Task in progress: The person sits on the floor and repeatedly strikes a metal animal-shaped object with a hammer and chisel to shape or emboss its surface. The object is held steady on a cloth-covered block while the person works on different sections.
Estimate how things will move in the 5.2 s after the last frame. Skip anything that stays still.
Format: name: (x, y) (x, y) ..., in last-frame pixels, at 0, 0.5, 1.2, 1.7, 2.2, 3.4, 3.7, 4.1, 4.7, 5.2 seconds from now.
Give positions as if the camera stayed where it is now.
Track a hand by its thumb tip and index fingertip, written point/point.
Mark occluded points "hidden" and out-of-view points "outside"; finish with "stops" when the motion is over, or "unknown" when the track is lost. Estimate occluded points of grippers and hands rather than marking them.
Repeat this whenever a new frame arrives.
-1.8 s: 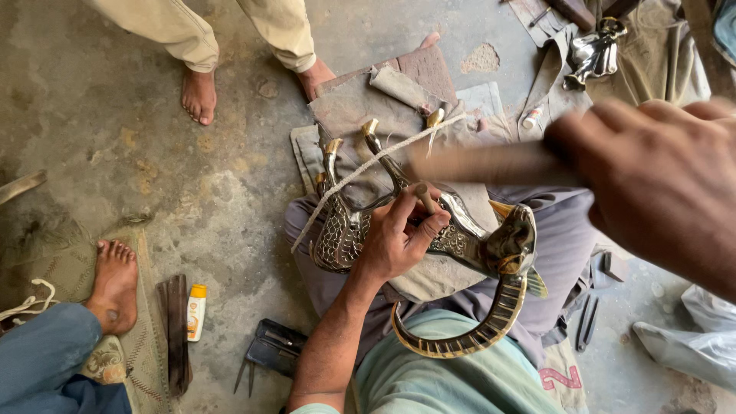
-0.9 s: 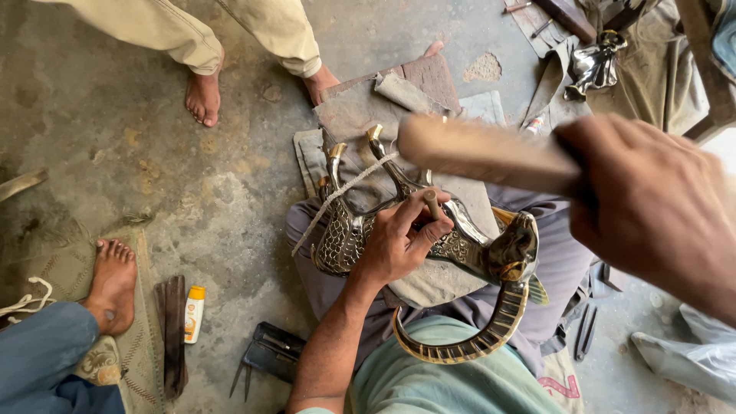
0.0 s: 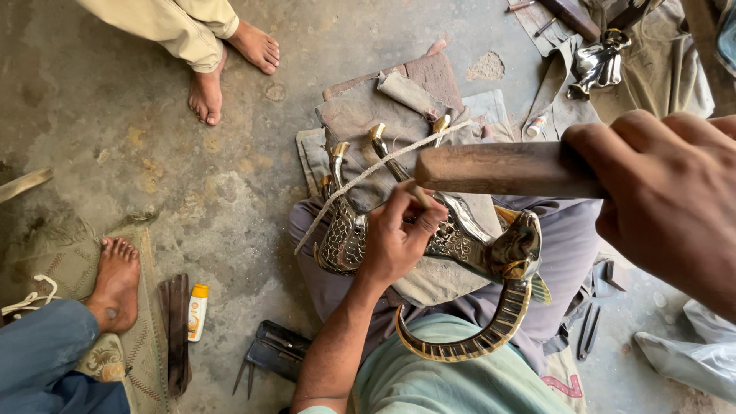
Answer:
wooden mallet bar: (552, 169) (543, 106) (545, 127) (547, 131) (536, 127) (670, 180) (681, 239) (607, 245) (596, 258) (576, 259)
small chisel punch: (423, 199) (432, 200) (430, 193) (430, 194) (433, 196) (424, 205) (474, 221) (491, 227) (491, 231) (487, 237)
left hand: (443, 208)/(434, 194) (448, 215)/(440, 187) (446, 209)/(443, 185) (447, 210)/(441, 185) (448, 214)/(444, 188) (448, 229)/(432, 207) (478, 247)/(482, 207) (475, 249)/(496, 213) (475, 249)/(494, 218) (474, 252)/(493, 223)
right hand: (600, 178)/(575, 138) (552, 152)/(555, 94) (569, 133)/(547, 106) (571, 139)/(553, 117) (566, 136)/(546, 123) (605, 236)/(626, 222) (622, 271)/(650, 270) (592, 271)/(630, 254) (584, 275)/(613, 258) (597, 271)/(605, 250)

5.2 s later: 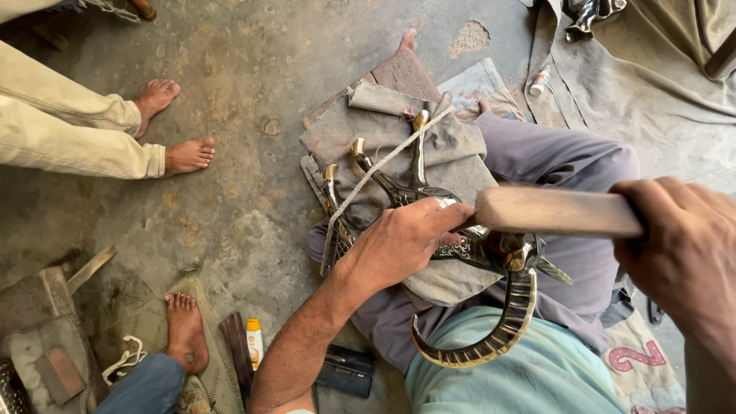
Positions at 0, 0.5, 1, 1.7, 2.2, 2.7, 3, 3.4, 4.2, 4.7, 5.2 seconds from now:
wooden mallet bar: (587, 214) (624, 217) (610, 217) (647, 210) (605, 203) (648, 182) (621, 196) (604, 216) (601, 218) (587, 230) (602, 228)
small chisel punch: (469, 221) (475, 222) (472, 223) (481, 217) (468, 212) (471, 210) (476, 212) (475, 212) (477, 215) (478, 219) (486, 221)
left hand: (461, 239)/(471, 206) (461, 241)/(472, 209) (456, 242)/(470, 211) (464, 234)/(477, 208) (458, 231)/(465, 202) (468, 233)/(473, 197) (465, 234)/(479, 199) (464, 231)/(477, 197) (463, 231)/(483, 197) (462, 224)/(481, 205) (460, 235)/(481, 211)
right hand: (614, 220)/(616, 197) (622, 226)/(638, 203) (613, 236)/(628, 211) (606, 237)/(635, 218) (620, 221)/(638, 197) (635, 230)/(659, 180) (643, 227)/(662, 189) (655, 236)/(656, 198) (652, 248)/(646, 207) (632, 255)/(632, 218) (657, 276)/(657, 239)

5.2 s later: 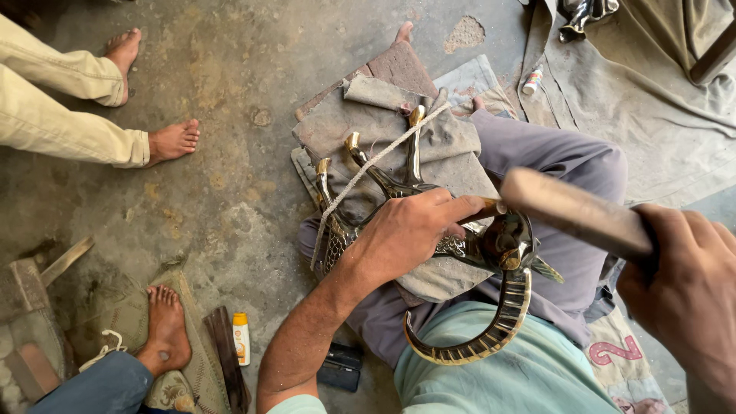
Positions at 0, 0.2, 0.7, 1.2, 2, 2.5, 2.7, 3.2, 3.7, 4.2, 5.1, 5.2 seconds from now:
wooden mallet bar: (598, 221) (707, 220) (651, 185) (476, 135) (462, 131) (467, 126) (479, 133) (476, 151) (513, 154) (587, 130) (657, 174) (603, 197)
small chisel punch: (485, 212) (399, 210) (377, 212) (382, 210) (382, 208) (384, 205) (390, 205) (391, 212) (370, 198) (421, 200) (437, 225) (405, 210)
left hand: (459, 226)/(481, 202) (422, 224)/(414, 202) (400, 225)/(387, 210) (406, 220)/(390, 213) (405, 221)/(389, 213) (403, 221)/(392, 210) (408, 223)/(394, 210) (411, 220)/(394, 205) (393, 211)/(381, 205) (430, 226)/(419, 193) (418, 225)/(434, 211) (422, 217)/(419, 198)
right hand: (650, 269)/(653, 233) (659, 258)/(666, 245) (631, 240)/(641, 234) (530, 135)/(491, 86) (523, 117)/(475, 82) (523, 134)/(474, 90) (542, 135)/(494, 90) (534, 143)/(480, 106) (582, 157)/(522, 114) (639, 131)/(613, 96) (604, 198)/(617, 169) (604, 197)/(618, 169)

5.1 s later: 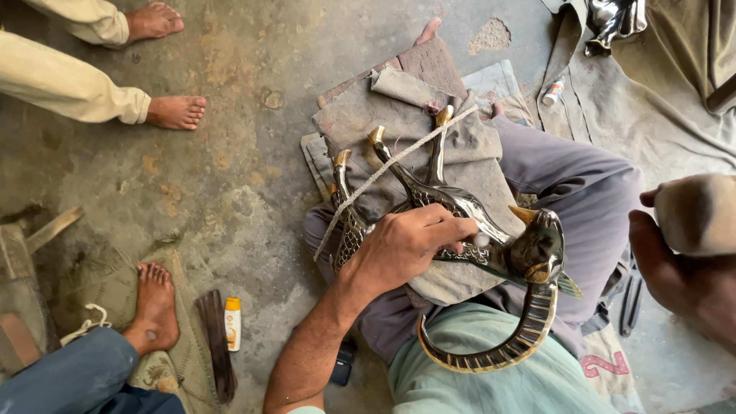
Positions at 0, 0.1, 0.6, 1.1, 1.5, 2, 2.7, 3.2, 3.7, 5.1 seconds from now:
wooden mallet bar: (701, 216) (642, 231) (666, 155) (559, 151) (529, 137) (576, 143) (622, 200) (636, 168) (578, 169) (576, 137)
small chisel punch: (474, 239) (441, 220) (457, 196) (447, 204) (424, 218) (434, 188) (492, 207) (453, 192) (470, 201) (446, 195)
left hand: (452, 237)/(474, 225) (457, 230)/(457, 209) (463, 229)/(459, 190) (460, 228)/(452, 199) (450, 234)/(431, 222) (455, 210)/(447, 186) (480, 228)/(491, 197) (470, 223)/(450, 198) (476, 230)/(471, 196) (472, 216)/(449, 209)
right hand: (642, 233)/(660, 205) (643, 232)/(662, 206) (640, 190)/(642, 158) (600, 150)/(578, 120) (569, 133)/(553, 95) (648, 153)/(611, 99) (660, 210)/(649, 175) (673, 198)/(679, 150) (628, 191)/(616, 154) (620, 130)/(594, 101)

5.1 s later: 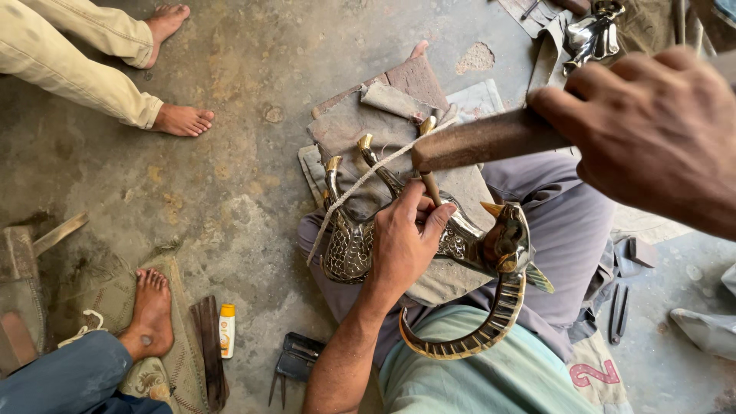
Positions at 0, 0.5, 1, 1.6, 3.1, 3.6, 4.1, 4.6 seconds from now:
wooden mallet bar: (541, 129) (527, 116) (526, 135) (526, 113) (529, 115) (527, 120) (497, 98) (507, 108)
small chisel punch: (431, 187) (433, 187) (434, 187) (424, 185) (435, 178) (438, 182) (411, 190) (423, 185)
left hand: (455, 205)/(435, 201) (455, 205)/(436, 199) (455, 203)/(438, 196) (444, 198)/(431, 184) (454, 195)/(436, 170) (452, 190)/(442, 180) (439, 193)/(421, 188) (445, 194)/(433, 184)
right hand: (576, 120)/(553, 97) (582, 115)/(553, 91) (582, 132)/(549, 105) (581, 111)/(548, 68) (586, 125)/(560, 97) (582, 116)/(538, 85) (550, 80)/(507, 56) (543, 95)/(523, 81)

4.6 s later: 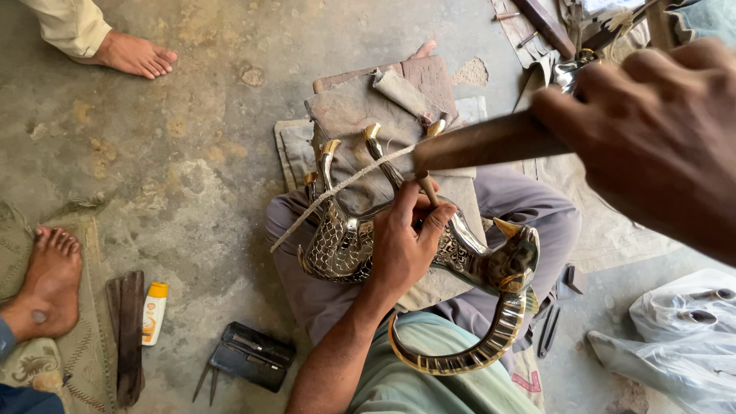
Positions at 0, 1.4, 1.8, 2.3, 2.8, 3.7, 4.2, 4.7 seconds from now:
wooden mallet bar: (541, 132) (519, 132) (520, 137) (523, 118) (525, 136) (510, 104) (607, 164) (547, 289)
small chisel punch: (429, 191) (423, 196) (428, 193) (425, 189) (423, 187) (407, 191) (330, 242) (291, 284)
left hand: (452, 205)/(438, 192) (441, 205)/(431, 187) (444, 201)/(436, 186) (444, 202)/(438, 184) (442, 199)/(437, 181) (434, 201)/(418, 197) (357, 250)/(346, 248) (314, 292)/(303, 281)
right hand: (583, 128)/(563, 109) (579, 119)/(542, 98) (571, 118)/(548, 101) (555, 120)/(544, 98) (553, 131)/(555, 103) (487, 97)/(458, 92) (574, 214)/(610, 181) (531, 299)/(517, 268)

